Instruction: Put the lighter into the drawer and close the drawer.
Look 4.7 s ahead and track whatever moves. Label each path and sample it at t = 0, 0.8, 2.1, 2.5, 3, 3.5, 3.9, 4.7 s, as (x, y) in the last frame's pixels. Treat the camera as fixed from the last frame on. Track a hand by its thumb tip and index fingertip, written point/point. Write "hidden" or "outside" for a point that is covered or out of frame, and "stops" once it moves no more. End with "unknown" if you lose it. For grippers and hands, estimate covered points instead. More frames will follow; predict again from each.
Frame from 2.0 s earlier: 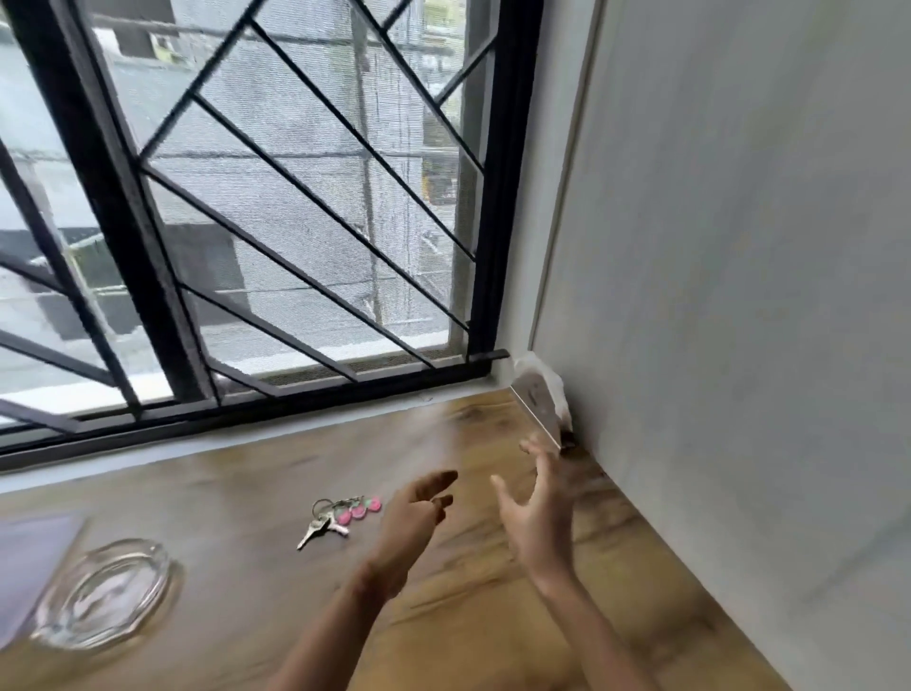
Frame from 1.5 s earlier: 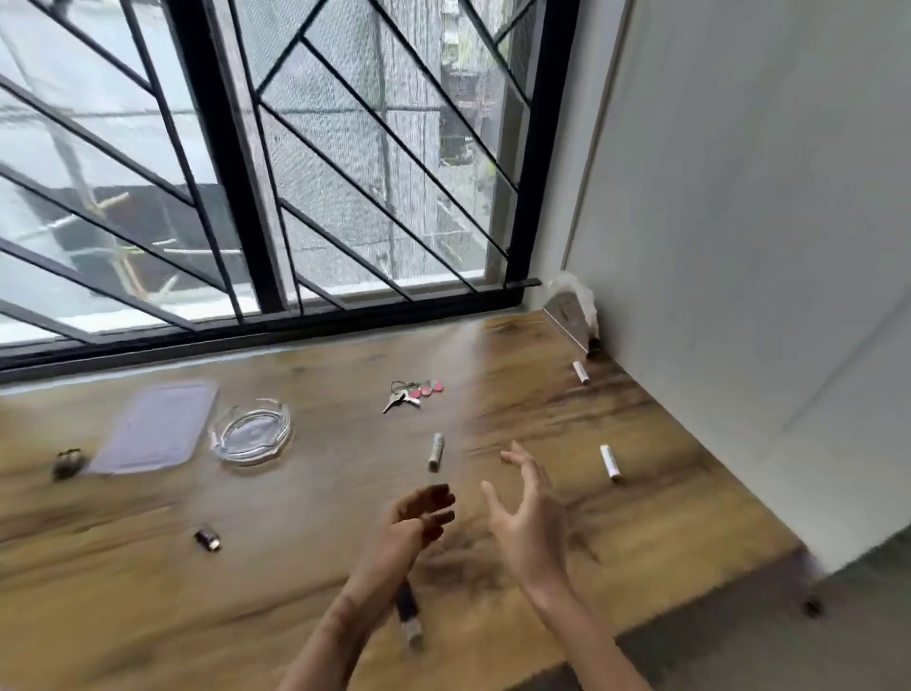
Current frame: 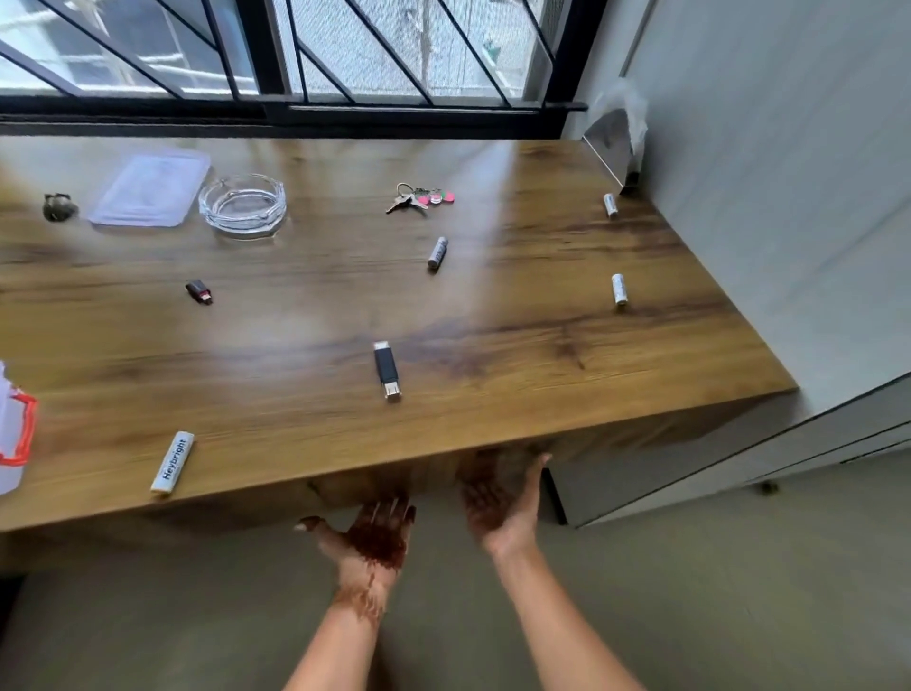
wooden drawer: (463, 470) (446, 503) (468, 496) (474, 525) (474, 523) (510, 519) stops
long black lighter with silver ends: (386, 369) (386, 369) (386, 369) (386, 369) (386, 369) (386, 369) (378, 360) (353, 373)
small black lighter: (199, 292) (199, 292) (199, 292) (199, 292) (199, 292) (199, 292) (199, 292) (211, 311)
left hand: (307, 509)/(383, 495) (316, 544)/(391, 537) (349, 618)/(332, 633) outside outside (265, 563)/(275, 539) (186, 392)/(198, 388) (231, 316)/(221, 282)
right hand: (539, 446)/(485, 442) (557, 502)/(496, 509) (474, 617)/(503, 555) outside/(519, 646) outside/(512, 678) (382, 517)/(396, 479) (363, 362)/(378, 347) (340, 379)/(344, 363)

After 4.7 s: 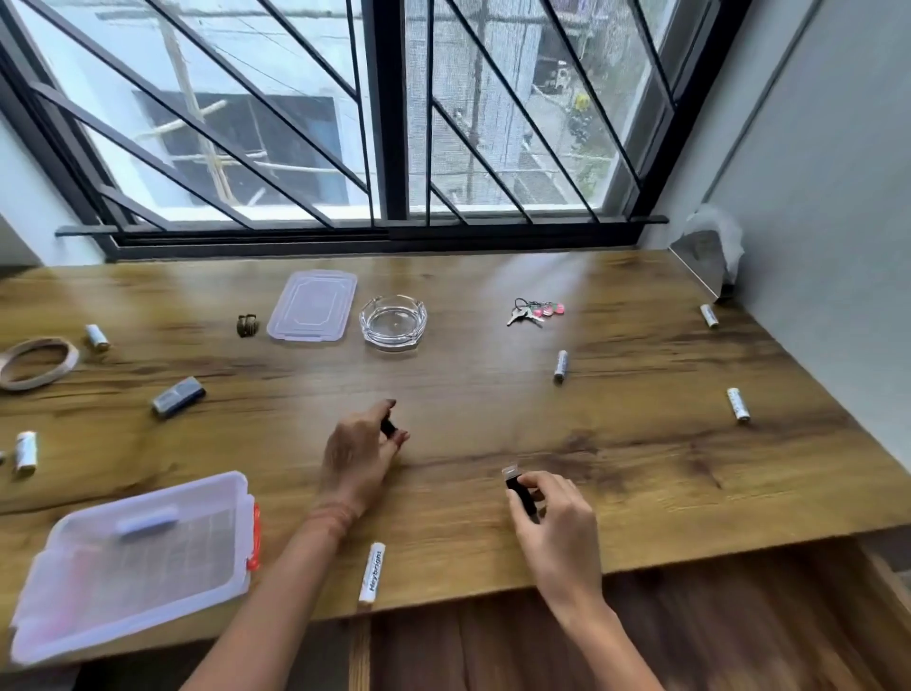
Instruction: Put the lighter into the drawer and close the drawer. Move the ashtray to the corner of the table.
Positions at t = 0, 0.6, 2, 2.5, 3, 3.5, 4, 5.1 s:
wooden drawer: (626, 634) (626, 634) (640, 642) (619, 602) (599, 554) (603, 574) hidden hidden
long black lighter with silver ends: (521, 493) outside outside outside hidden hidden hidden hidden
small black lighter: (387, 426) outside hidden hidden hidden hidden hidden hidden
glass ashtray: (393, 322) (393, 322) (393, 322) (393, 322) (393, 322) (393, 322) (393, 322) (487, 277)
left hand: (404, 432)/(394, 400) outside outside outside/(446, 660) (461, 653)/(453, 550) (463, 599)/(453, 544) (459, 386)/(405, 364) (475, 304)/(458, 255)
right hand: (507, 497)/(511, 482) outside outside outside/(583, 630) (547, 606)/(543, 515) (548, 608)/(537, 512) (488, 385)/(514, 345) (487, 312)/(515, 262)

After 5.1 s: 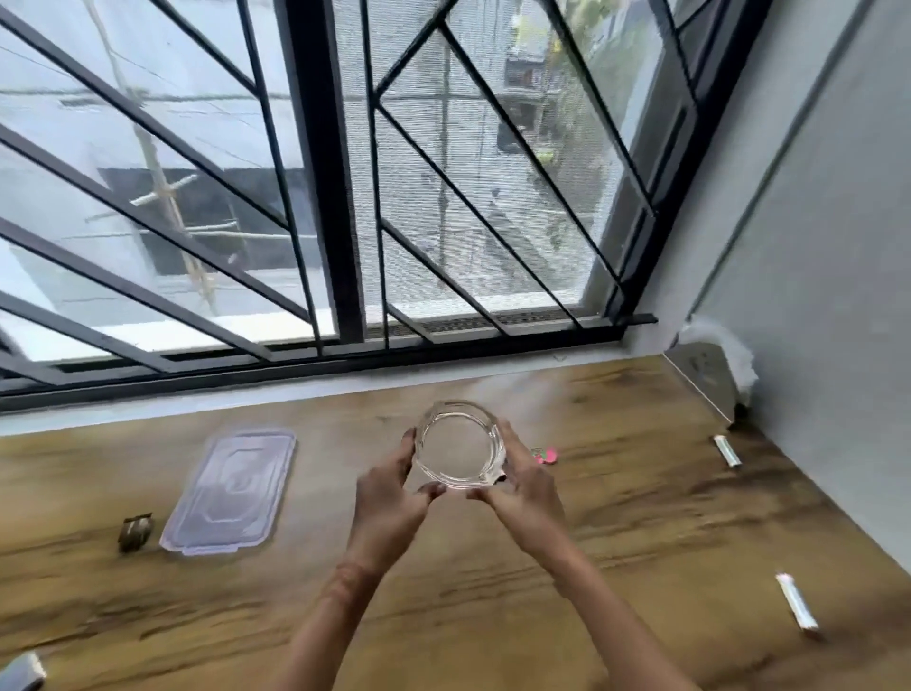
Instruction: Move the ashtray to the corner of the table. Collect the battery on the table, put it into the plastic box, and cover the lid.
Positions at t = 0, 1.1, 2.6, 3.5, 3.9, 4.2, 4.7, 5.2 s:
glass ashtray: (458, 445) (657, 385) stops
white battery: (562, 557) (562, 557) (562, 557) (592, 533) (561, 535) (481, 580) outside outside
white battery: (797, 603) (797, 603) (797, 603) hidden hidden (525, 604) outside outside
white battery: (727, 450) (727, 450) (727, 450) (727, 443) (634, 465) (499, 582) outside outside
left hand: (444, 488)/(419, 419) (664, 413)/(674, 383) (549, 582)/(532, 544) (596, 517)/(592, 541) (569, 530)/(573, 551) (492, 563)/(481, 565) outside outside
right hand: (461, 496)/(493, 418) (675, 400)/(681, 354) (673, 575)/(698, 554) (727, 442)/(738, 442) (634, 460)/(642, 476) (486, 558)/(481, 578) outside outside

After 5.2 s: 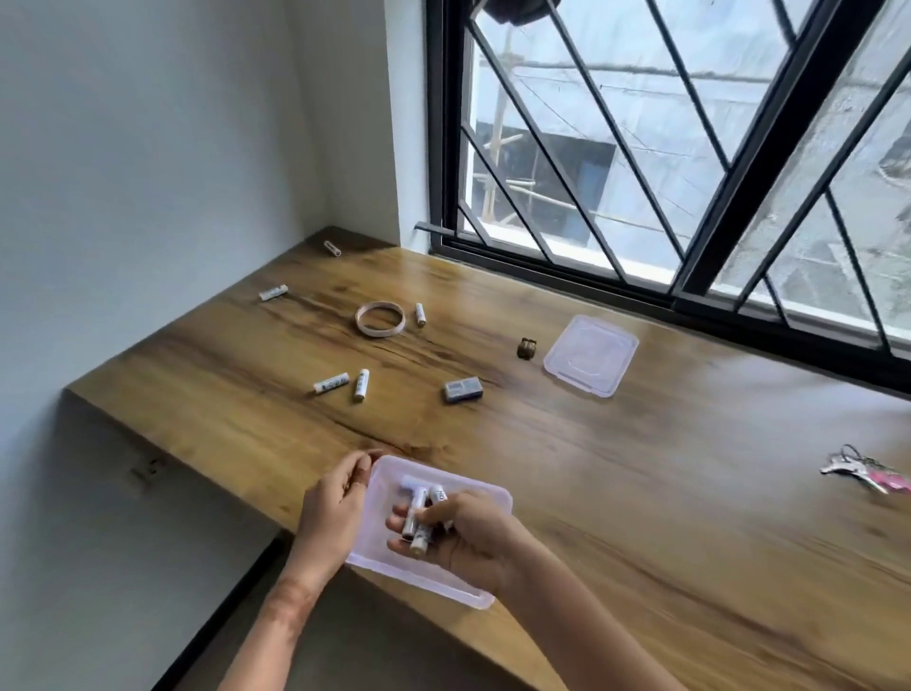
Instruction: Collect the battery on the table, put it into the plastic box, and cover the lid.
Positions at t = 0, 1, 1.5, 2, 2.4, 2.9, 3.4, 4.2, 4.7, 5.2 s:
clear plastic box with red latches: (427, 530) (433, 523) (429, 519) (433, 517) (438, 526) (440, 534) (441, 531) (452, 505) stops
white battery: (414, 513) (391, 506) stops
white battery: (423, 536) (397, 522) stops
white battery: (438, 504) (409, 529) stops
white battery: (593, 672) (593, 672) (606, 674) (484, 539) (428, 526) stops
white battery: (413, 483) (413, 483) (413, 483) (413, 483) (413, 483) (426, 463) (439, 442) (453, 515) stops
left hand: (363, 461)/(377, 453) (365, 461)/(373, 445) (366, 462)/(380, 451) (365, 464)/(384, 458) (365, 463)/(385, 458) (374, 454)/(381, 474) (378, 453)/(386, 470) (381, 413)/(380, 423) (361, 379)/(348, 369) (345, 376)/(342, 379)
right hand: (414, 526)/(396, 509) (528, 508)/(521, 492) (590, 645)/(613, 652) (497, 535)/(480, 523) (444, 523)/(428, 521) (448, 457)/(430, 458) (446, 450)/(453, 451) (458, 461)/(451, 470) (410, 394)/(410, 405) (416, 339)/(419, 306)

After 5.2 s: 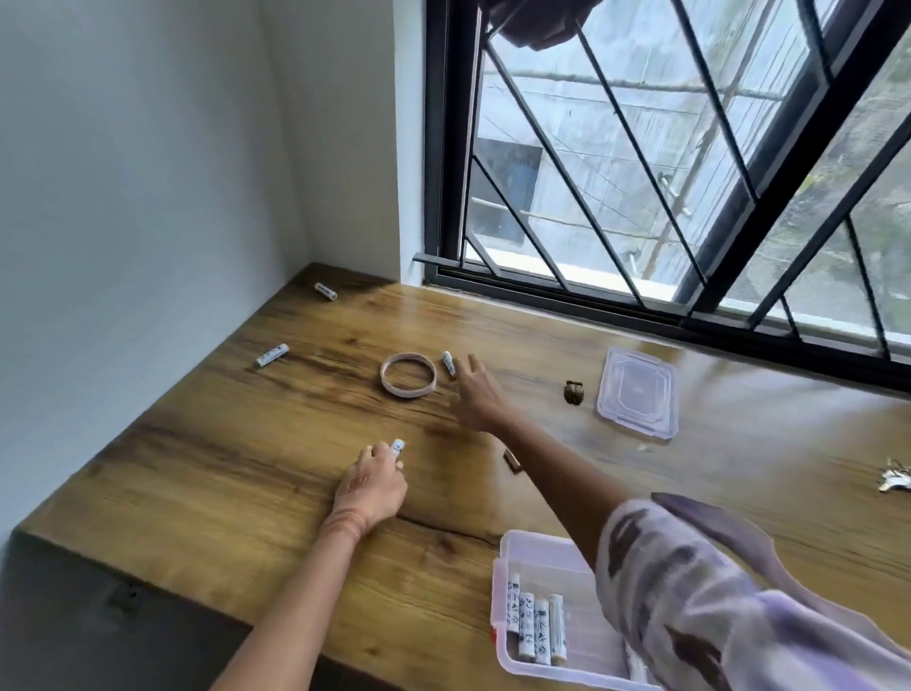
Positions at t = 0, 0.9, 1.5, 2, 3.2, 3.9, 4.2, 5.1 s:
white battery: hidden (506, 519) (590, 631) (573, 616) stops
white battery: (396, 449) (512, 486) (589, 592) (591, 623) stops
white battery: (448, 363) (551, 464) (592, 585) (582, 591) stops
white battery: (272, 355) (272, 355) (272, 355) (272, 355) (279, 350) (287, 365) (353, 394) (585, 600)
white battery: (326, 291) (326, 291) (326, 291) (326, 291) (319, 285) (349, 350) (366, 388) (600, 608)
left hand: (395, 456)/(386, 457) (524, 480)/(524, 467) (586, 617)/(611, 608) (560, 521)/(583, 523) (286, 345)/(268, 340) (293, 352)/(290, 362) (355, 389)/(357, 387) (517, 553)/(508, 522)
right hand: (460, 397)/(454, 358) (561, 485)/(558, 472) (616, 604)/(619, 620) (601, 532)/(586, 537) (320, 310)/(323, 290) (333, 322)/(326, 321) (357, 374)/(361, 366) (597, 599)/(597, 580)

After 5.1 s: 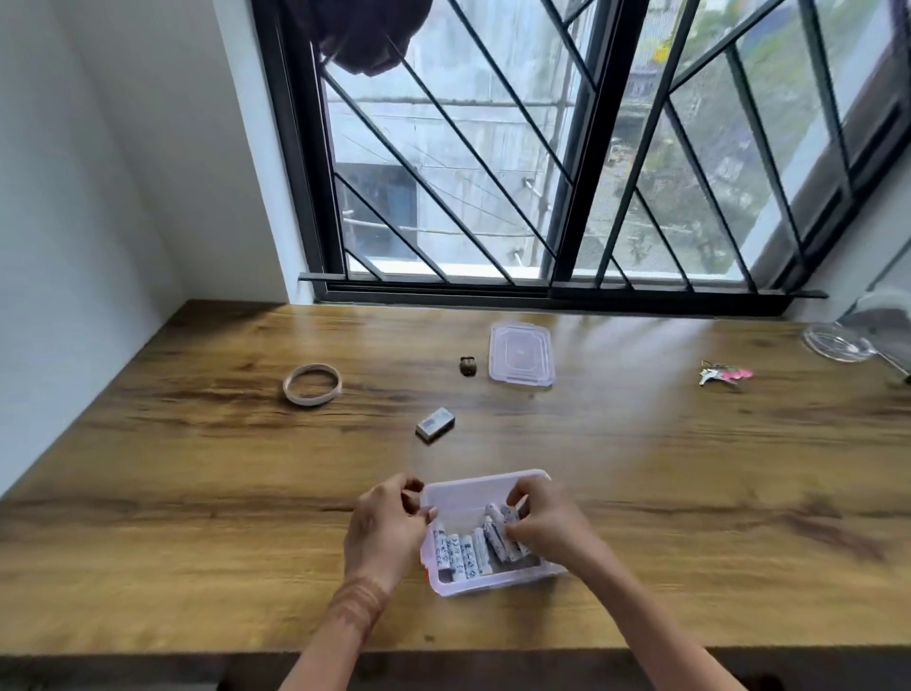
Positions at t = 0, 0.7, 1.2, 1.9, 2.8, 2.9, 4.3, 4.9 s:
clear plastic lid: (521, 353) (521, 353) (520, 352) (544, 373) (495, 525) (493, 526) (490, 523) (492, 518)
white battery: (500, 524) (519, 524) (519, 524) (519, 524) hidden hidden hidden hidden
left hand: (434, 500)/(423, 478) (436, 507)/(430, 500) (436, 513)/(424, 503) (436, 514)/(425, 508) (446, 517)/(428, 507) (439, 516)/(424, 507) (447, 522)/(420, 489) (446, 501)/(424, 471)
right hand: (508, 518)/(506, 505) (533, 452)/(536, 454) (515, 394)/(519, 374) (586, 379)/(591, 383) (567, 488)/(554, 483) (567, 489)/(554, 487) (555, 511)/(569, 482) (562, 499)/(556, 491)

